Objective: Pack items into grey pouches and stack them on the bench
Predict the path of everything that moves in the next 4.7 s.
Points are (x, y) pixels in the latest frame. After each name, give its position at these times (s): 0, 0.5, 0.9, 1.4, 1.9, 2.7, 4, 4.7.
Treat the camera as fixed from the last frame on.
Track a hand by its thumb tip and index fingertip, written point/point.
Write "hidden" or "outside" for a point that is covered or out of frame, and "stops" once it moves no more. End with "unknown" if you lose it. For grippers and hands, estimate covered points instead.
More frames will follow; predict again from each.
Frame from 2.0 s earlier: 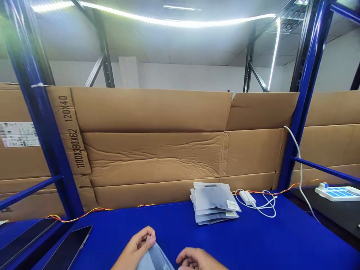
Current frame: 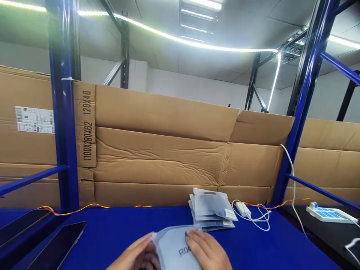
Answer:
grey ROCKBROS zip pouch: (178, 250) (210, 194) stops
left hand: (155, 236)/(157, 249) (145, 236)/(145, 223) (160, 234)/(164, 220) (163, 228)/(166, 216) (163, 228)/(166, 216) (172, 237)/(178, 225) stops
right hand: (201, 245)/(188, 227) (207, 214)/(207, 196) outside/(173, 252) outside/(174, 249) outside/(174, 249) outside/(173, 249) outside/(174, 248) outside/(172, 250)

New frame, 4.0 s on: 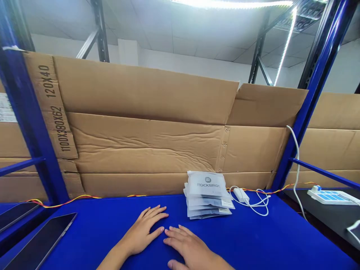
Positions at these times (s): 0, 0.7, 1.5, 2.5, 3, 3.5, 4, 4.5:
grey ROCKBROS zip pouch: (207, 184) (207, 184) (207, 184) (206, 184) (198, 193) (165, 252) (175, 253) (158, 251)
left hand: (164, 228)/(170, 216) (163, 229)/(170, 216) (163, 229)/(169, 217) (163, 229)/(169, 217) (161, 226)/(166, 223) (156, 245)/(154, 245) (180, 243)/(172, 248) (160, 220)/(156, 228)
right hand: outside/(162, 242) outside/(162, 243) outside/(163, 243) (206, 202)/(201, 190) (203, 212)/(195, 205) (176, 265)/(172, 254) (175, 254)/(178, 256) (182, 247)/(184, 256)

